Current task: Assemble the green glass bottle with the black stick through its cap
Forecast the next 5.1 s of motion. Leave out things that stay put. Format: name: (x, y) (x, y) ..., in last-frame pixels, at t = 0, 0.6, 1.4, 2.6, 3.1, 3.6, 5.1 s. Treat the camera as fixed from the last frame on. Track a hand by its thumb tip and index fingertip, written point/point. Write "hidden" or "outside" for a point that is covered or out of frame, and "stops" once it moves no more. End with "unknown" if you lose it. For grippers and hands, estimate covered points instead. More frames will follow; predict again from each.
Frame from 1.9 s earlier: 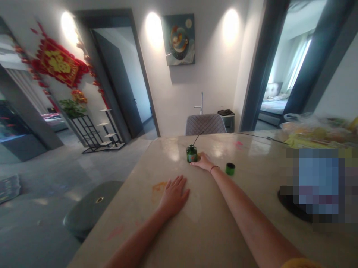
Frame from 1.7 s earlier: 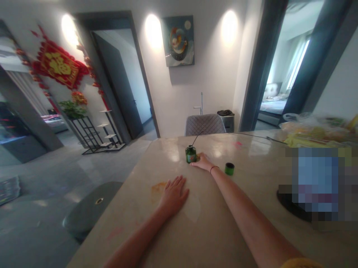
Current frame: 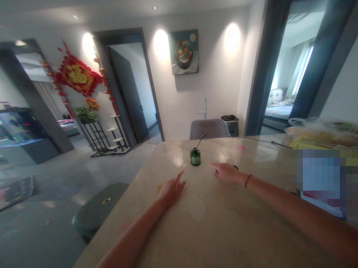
green glass bottle: (195, 157) (195, 157) (195, 157) (197, 173) stops
thin black stick: (201, 138) (201, 138) (193, 143) (202, 153) (215, 152) (224, 195) (224, 195)
short white stick: hidden hidden hidden hidden hidden (196, 167) (218, 184)
left hand: (184, 182)/(184, 173) (184, 182)/(182, 189) (184, 182)/(182, 189) (191, 182)/(186, 174) (205, 181)/(196, 172) stops
right hand: (215, 172)/(208, 166) (195, 148)/(197, 150) (195, 150)/(194, 149) (197, 166)/(196, 165) (212, 151)/(210, 152) (201, 166)/(201, 171) (225, 141)/(221, 138)

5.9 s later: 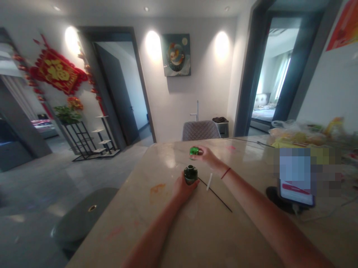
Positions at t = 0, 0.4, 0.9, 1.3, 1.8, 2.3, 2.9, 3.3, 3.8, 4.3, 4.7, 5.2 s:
green glass bottle: (191, 175) (191, 176) (192, 176) (194, 177) (192, 165) (192, 165) (192, 165) (192, 165) (192, 165) (191, 165) (192, 170) (201, 167)
thin black stick: (215, 194) (215, 194) (215, 194) (215, 194) (219, 193) (209, 174) (213, 180) stops
green bottle cap: (194, 151) (190, 164) (191, 165) (193, 164) (191, 155) (191, 155) (191, 155) (191, 155) (191, 155) (190, 153) (192, 154) (202, 146)
short white stick: (209, 182) (209, 182) (209, 182) (210, 184) (209, 174) (204, 162) (204, 164) (204, 164) hidden hidden hidden hidden
left hand: (197, 181)/(189, 174) (198, 181)/(189, 175) (199, 181)/(189, 175) (195, 186)/(188, 172) (189, 178)/(186, 177) (193, 182)/(192, 174) (193, 172)/(185, 184) (182, 168)/(186, 187) (183, 176)/(179, 171) (186, 178)/(180, 171) (190, 171)/(184, 161) (201, 164)/(196, 152)
right hand: (189, 158)/(191, 150) (186, 174)/(187, 160) (203, 153)/(197, 158) (206, 179)/(213, 182) (214, 182)/(211, 182) (207, 168)/(205, 167) (217, 161)/(221, 179) (218, 166)/(224, 184) (193, 159)/(195, 156) (187, 158)/(188, 148) (187, 159)/(189, 149) (191, 149)/(199, 143)

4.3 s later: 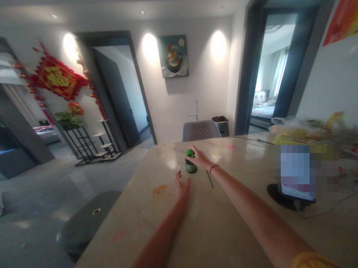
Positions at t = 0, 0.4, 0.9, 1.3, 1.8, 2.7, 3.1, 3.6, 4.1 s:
green glass bottle: (191, 165) (193, 170) (200, 167) (193, 172) (191, 175) (182, 185) stops
green bottle cap: (190, 153) (192, 154) (200, 146) (196, 153) (197, 155) (193, 167) (193, 169) (196, 171) (198, 171)
left hand: (188, 178)/(181, 171) (191, 171)/(185, 161) (201, 164)/(196, 152) (205, 169)/(200, 158) (203, 172)/(196, 160) (195, 187)/(190, 174) (195, 188)/(189, 175) (197, 190)/(191, 177) (197, 191)/(192, 177)
right hand: (187, 158)/(188, 148) (187, 159)/(189, 149) (191, 150)/(199, 143) (187, 154)/(197, 150) (191, 152)/(194, 151) (192, 170)/(189, 157) (191, 168)/(191, 159) (195, 173)/(191, 155) (198, 181)/(191, 156)

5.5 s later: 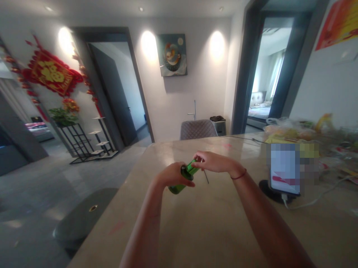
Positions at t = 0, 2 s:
green bottle cap: (192, 167) (227, 167)
right hand: (192, 167)/(192, 164) (212, 162)/(211, 156)

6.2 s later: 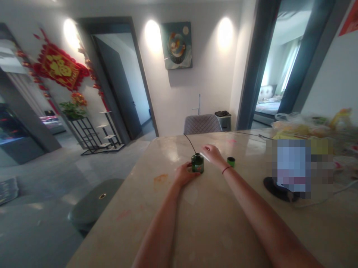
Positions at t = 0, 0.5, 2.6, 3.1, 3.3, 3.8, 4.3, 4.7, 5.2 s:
right hand: (202, 149)/(201, 152) (210, 163)/(211, 161) (196, 165)/(195, 156) (199, 173)/(195, 163) (199, 175)/(196, 167) (197, 175)/(195, 170) (191, 169)/(193, 161) (192, 168)/(193, 159) (192, 165)/(194, 158)

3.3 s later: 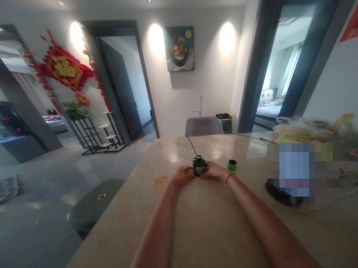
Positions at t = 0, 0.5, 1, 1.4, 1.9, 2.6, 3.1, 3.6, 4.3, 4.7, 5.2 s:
green glass bottle: (199, 166) (199, 165) (197, 164) (197, 165) (197, 161) (194, 153) (194, 153) (194, 153) stops
thin black stick: (192, 145) (192, 145) (190, 144) (189, 144) (191, 143) (187, 136) stops
right hand: (201, 177)/(197, 169) (198, 177)/(197, 172) (192, 170)/(194, 162) (193, 170)/(195, 161) (194, 167)/(195, 160) (192, 159)/(193, 154) (191, 157)/(192, 152) (192, 152)/(192, 146) (191, 152)/(192, 144) (191, 158)/(194, 150) (208, 163)/(201, 149)

